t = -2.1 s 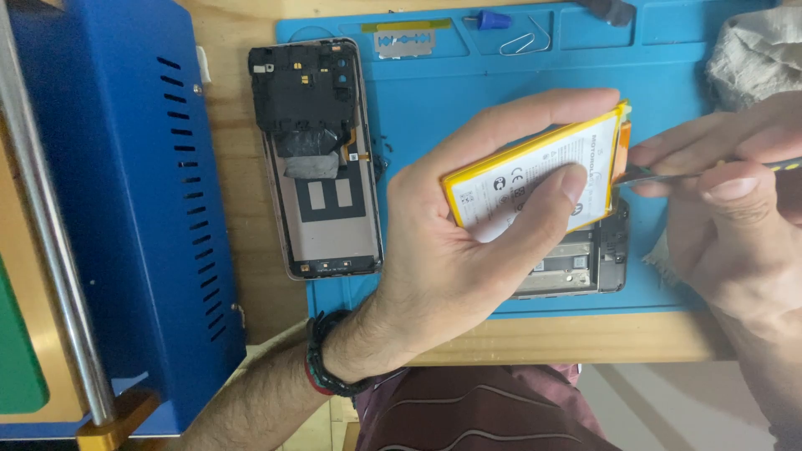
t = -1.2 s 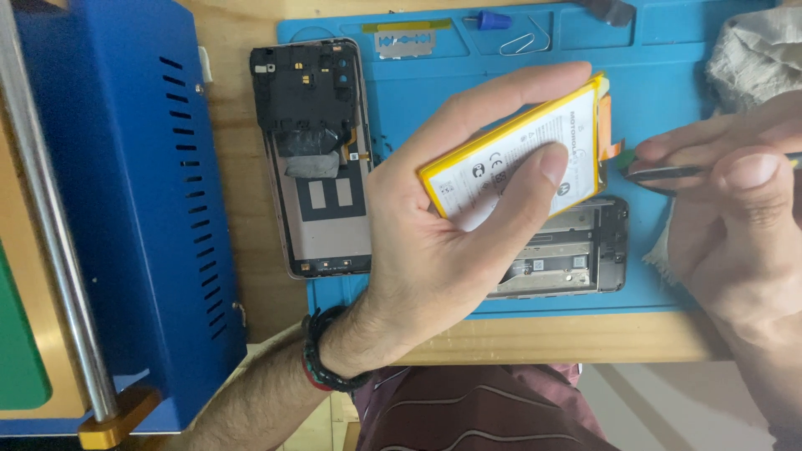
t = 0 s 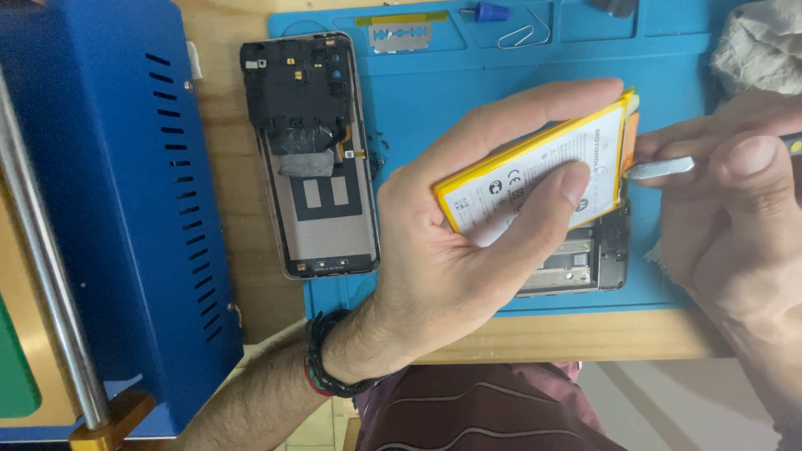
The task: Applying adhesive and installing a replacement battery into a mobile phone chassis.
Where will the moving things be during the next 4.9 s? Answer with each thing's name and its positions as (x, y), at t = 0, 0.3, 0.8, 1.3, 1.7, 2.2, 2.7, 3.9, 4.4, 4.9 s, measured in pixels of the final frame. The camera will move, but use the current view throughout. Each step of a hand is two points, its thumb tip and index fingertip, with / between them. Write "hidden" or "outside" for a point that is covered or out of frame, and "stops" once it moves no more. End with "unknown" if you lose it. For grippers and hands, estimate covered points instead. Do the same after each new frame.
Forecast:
white phone battery with yellow edges: (536, 174) (535, 174) (524, 165) (524, 162) (524, 164) (522, 161) (526, 163) (528, 171) (530, 168) (537, 174)
metal pry tool with black and yellow handle: (752, 154) (751, 157) (749, 168) (742, 194) (747, 192) (745, 203) (762, 154) (753, 166) (744, 203) (764, 159)
left hand: (579, 172)/(598, 97) (576, 171)/(594, 97) (568, 161)/(580, 85) (566, 156)/(578, 80) (567, 158)/(579, 83) (565, 155)/(577, 79) (566, 158)/(578, 81) (571, 166)/(582, 91) (571, 164)/(583, 88) (577, 171)/(591, 94)
right hand: (734, 146)/(694, 174) (737, 147)/(741, 124) (729, 173)/(718, 151) (723, 192)/(758, 173) (731, 183)/(764, 163) (715, 192)/(754, 192) (757, 152)/(667, 156) (725, 169)/(713, 133) (714, 192)/(753, 188) (757, 140)/(660, 175)

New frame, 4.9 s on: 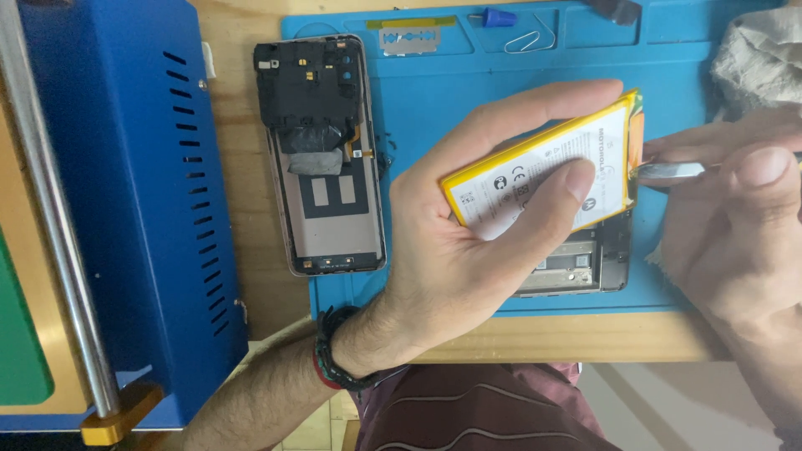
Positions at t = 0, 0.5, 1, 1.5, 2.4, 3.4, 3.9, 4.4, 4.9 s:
right hand: (755, 146)/(661, 179) (763, 138)/(697, 155) (762, 149)/(721, 147) (753, 156)/(739, 138) (747, 178)/(753, 148) (750, 162)/(751, 130) (761, 162)/(755, 128) (755, 164)/(764, 124) (746, 157)/(668, 163)

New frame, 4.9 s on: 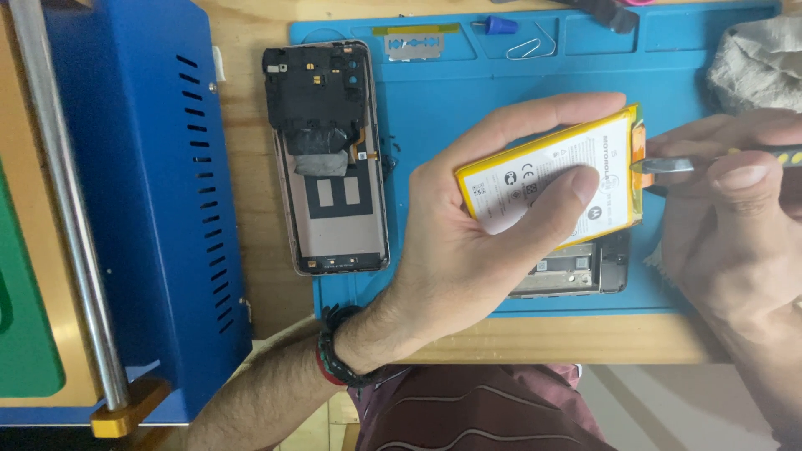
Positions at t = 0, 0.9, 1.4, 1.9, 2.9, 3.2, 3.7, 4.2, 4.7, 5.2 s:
white phone battery with yellow edges: (553, 184) (559, 191) (563, 193) (563, 196) (564, 199) (571, 202) (568, 203) (573, 205) (578, 211) (566, 200)
metal pry tool with black and yellow handle: (749, 157) (758, 156) (761, 160) (762, 159) (763, 157) (771, 155) (770, 155) (774, 158) (777, 156) (768, 179)
left hand: (591, 178)/(608, 107) (598, 183)/(618, 114) (600, 184)/(620, 121) (601, 186)/(623, 123) (606, 191)/(630, 126) (610, 200)/(635, 136) (608, 197)/(630, 135) (613, 200)/(634, 138) (616, 206)/(639, 149) (602, 196)/(626, 139)
right hand: (740, 161)/(665, 167) (756, 163)/(688, 170) (756, 162)/(680, 182) (767, 163)/(709, 169) (768, 162)/(721, 155) (769, 154)/(757, 141) (764, 159)/(725, 161) (775, 161)/(720, 160) (778, 153)/(745, 172) (748, 177)/(725, 181)

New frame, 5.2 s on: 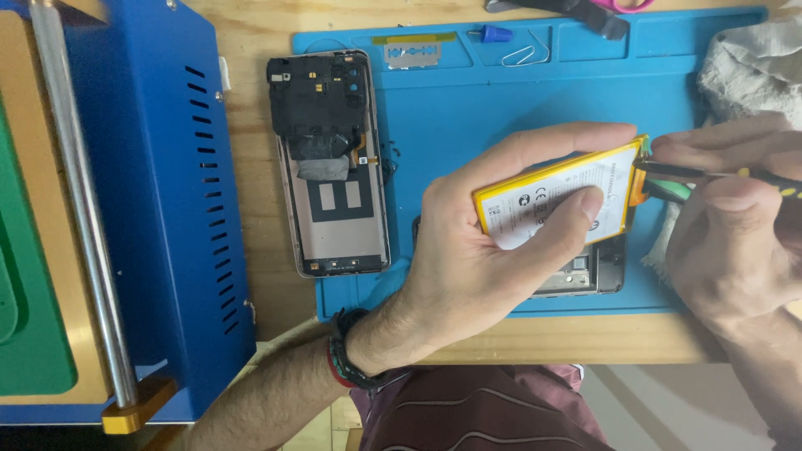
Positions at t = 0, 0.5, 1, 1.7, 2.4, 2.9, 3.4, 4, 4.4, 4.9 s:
white phone battery with yellow edges: (560, 200) (573, 200) (593, 215) (595, 216) (590, 223) (589, 224) (592, 224) (597, 228) stops
metal pry tool with black and yellow handle: (758, 179) (769, 179) (772, 166) (768, 163) (751, 141) (752, 146) (757, 160) (758, 142) (754, 156) (757, 151)
left hand: (593, 196)/(616, 141) (597, 200)/(611, 152) (624, 219)/(624, 182) (620, 215)/(633, 154) (616, 214)/(631, 155) (617, 215)/(626, 151) (613, 209)/(632, 155) (616, 213)/(651, 154) stops
right hand: (738, 178)/(718, 181) (752, 187)/(711, 200) (765, 165)/(687, 183) (760, 168)/(781, 128) (738, 141)/(765, 94) (724, 151)/(782, 75) (731, 162)/(773, 119) (767, 141)/(759, 113) (743, 165)/(770, 132) (757, 159)/(733, 130)

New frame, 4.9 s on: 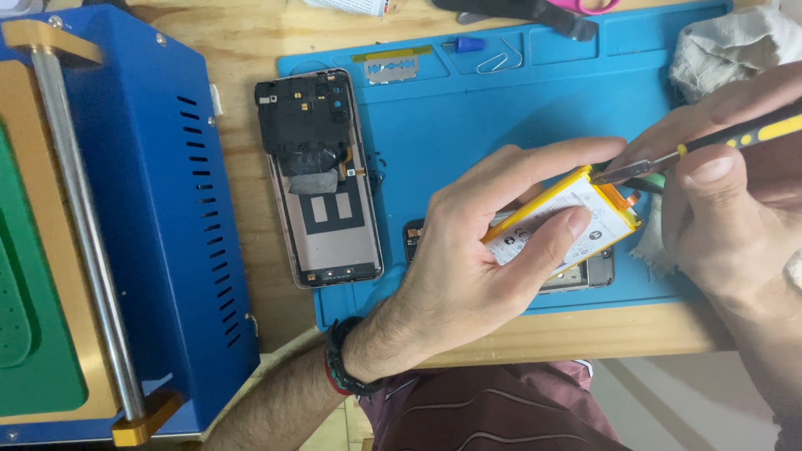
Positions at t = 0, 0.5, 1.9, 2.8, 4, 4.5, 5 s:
white phone battery with yellow edges: (560, 227) (565, 235) (544, 207) (548, 213) (559, 218) (560, 222) (550, 216)
metal pry tool with black and yellow handle: (714, 140) (705, 130) (724, 156) (718, 153) (727, 145) (717, 141) (751, 85)
left hand: (580, 211)/(606, 153) (583, 212)/(602, 169) (570, 190)/(586, 151) (574, 198)/(593, 156) (578, 202)/(594, 160) (577, 201)/(589, 156) (557, 186)/(558, 120)
right hand: (710, 148)/(693, 121) (735, 133)/(693, 96) (638, 179)/(623, 156) (621, 172)/(615, 166) (649, 170)/(634, 168) (642, 164)/(632, 162) (685, 100)/(663, 98)

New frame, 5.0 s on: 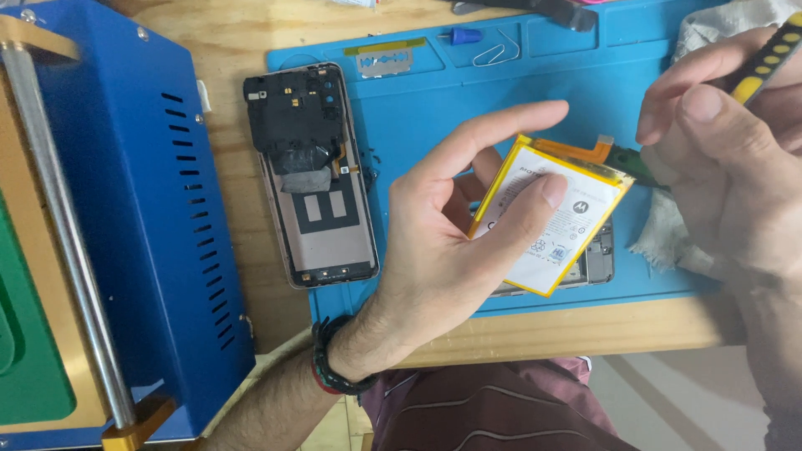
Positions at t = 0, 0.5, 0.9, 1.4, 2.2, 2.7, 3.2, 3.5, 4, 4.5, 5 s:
white phone battery with yellow edges: (549, 215) (531, 201) (527, 201) (533, 203) (547, 215) (547, 222) (550, 221) (551, 223) (540, 213) (548, 204) (552, 200)
metal pry tool with black and yellow handle: (758, 75) (735, 98) (695, 187) (707, 165) (701, 132) (693, 139) (687, 143) (694, 149) (691, 158) (697, 159) (698, 163)
left hand: (556, 184)/(557, 115) (539, 170)/(517, 97) (536, 168)/(506, 90) (543, 174)/(519, 98) (566, 193)/(581, 146) (564, 192)/(567, 138) (566, 196)/(572, 138) (568, 198)/(576, 138) (566, 193)/(576, 139) (560, 188)/(588, 148) (564, 186)/(587, 142)
right hand: (690, 92)/(665, 90) (660, 121)/(637, 114) (611, 163)/(600, 130) (616, 155)/(629, 131) (622, 164)/(622, 170) (594, 191)/(607, 156) (591, 179)/(611, 159) (609, 170)/(618, 153) (605, 187)/(595, 163) (604, 189)/(600, 179) (598, 186)/(600, 183)

